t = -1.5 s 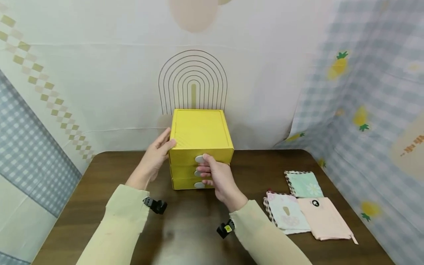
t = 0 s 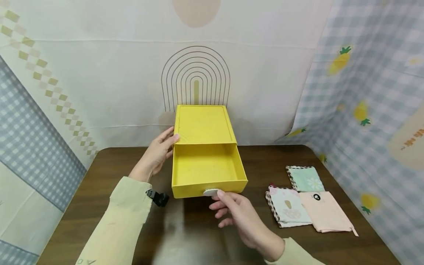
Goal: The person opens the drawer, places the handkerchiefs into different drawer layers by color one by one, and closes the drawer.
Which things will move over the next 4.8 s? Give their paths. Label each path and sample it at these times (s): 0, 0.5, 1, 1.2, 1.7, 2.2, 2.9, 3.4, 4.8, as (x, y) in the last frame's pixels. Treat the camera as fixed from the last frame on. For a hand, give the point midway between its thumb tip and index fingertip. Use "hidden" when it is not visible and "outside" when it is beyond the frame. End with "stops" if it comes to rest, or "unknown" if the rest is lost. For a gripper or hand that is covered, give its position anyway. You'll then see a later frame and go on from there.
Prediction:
white and pink handkerchief with checkered trim: (288, 207) (288, 207) (288, 207) (288, 207) (287, 207) (285, 207) (285, 207) (285, 207) (209, 152)
right hand: (216, 195) (272, 185) (295, 189) (294, 190) (293, 190) (291, 192) (290, 197) (291, 197) (218, 142)

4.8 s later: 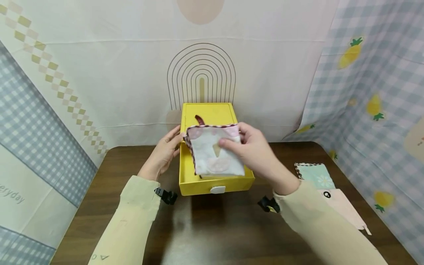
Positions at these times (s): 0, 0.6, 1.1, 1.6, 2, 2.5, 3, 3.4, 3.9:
white and pink handkerchief with checkered trim: (215, 150) (208, 160) (211, 162) (216, 165) stops
right hand: (224, 140) (214, 152) (222, 151) (238, 142) (254, 148) (259, 180) (231, 196) (223, 193) (221, 191)

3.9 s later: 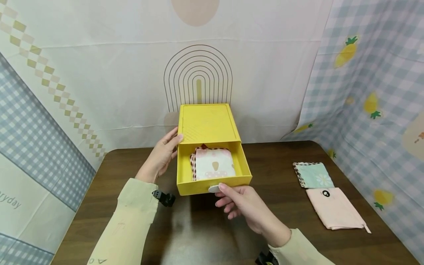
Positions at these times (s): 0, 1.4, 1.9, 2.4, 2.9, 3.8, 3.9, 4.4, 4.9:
yellow drawer with white tab: (214, 185) (209, 153) stops
yellow drawer with white tab: hidden (206, 165) (206, 165) (206, 165) (206, 165) (207, 165) (207, 165) (207, 168) (209, 176)
right hand: (219, 192) (213, 157) (212, 153) (212, 164) (211, 168) (209, 168) (209, 167) (209, 171) (210, 181)

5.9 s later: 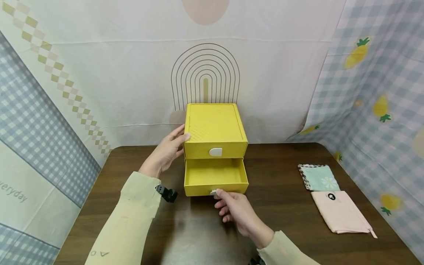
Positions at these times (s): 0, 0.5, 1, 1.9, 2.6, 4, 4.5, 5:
yellow drawer with white tab: (216, 189) (216, 195) (219, 195) (219, 200) stops
right hand: (217, 193) (217, 200) (220, 199) (219, 205) (261, 203) (328, 177) unknown

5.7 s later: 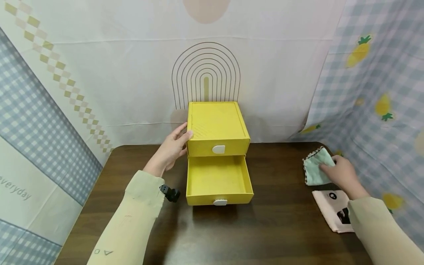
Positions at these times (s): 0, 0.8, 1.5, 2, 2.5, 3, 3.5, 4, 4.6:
mint green handkerchief with checkered trim: (319, 166) (277, 157) (220, 169) (209, 171) (212, 175) (213, 176) (215, 177) stops
right hand: (324, 162) (281, 152) (227, 165) (215, 169) (217, 174) (221, 173) (228, 167) (228, 165) (223, 179)

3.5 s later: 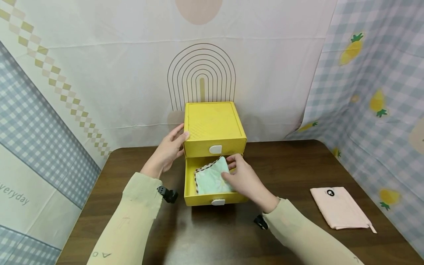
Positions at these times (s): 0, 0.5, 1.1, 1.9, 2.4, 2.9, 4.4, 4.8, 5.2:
yellow drawer with white tab: (217, 199) (217, 199) (217, 199) (217, 199) (217, 199) (216, 193) (214, 163) stops
right hand: (225, 167) (226, 164) (220, 179) (220, 206) (220, 205) (219, 199) (216, 168) (217, 175) (217, 178)

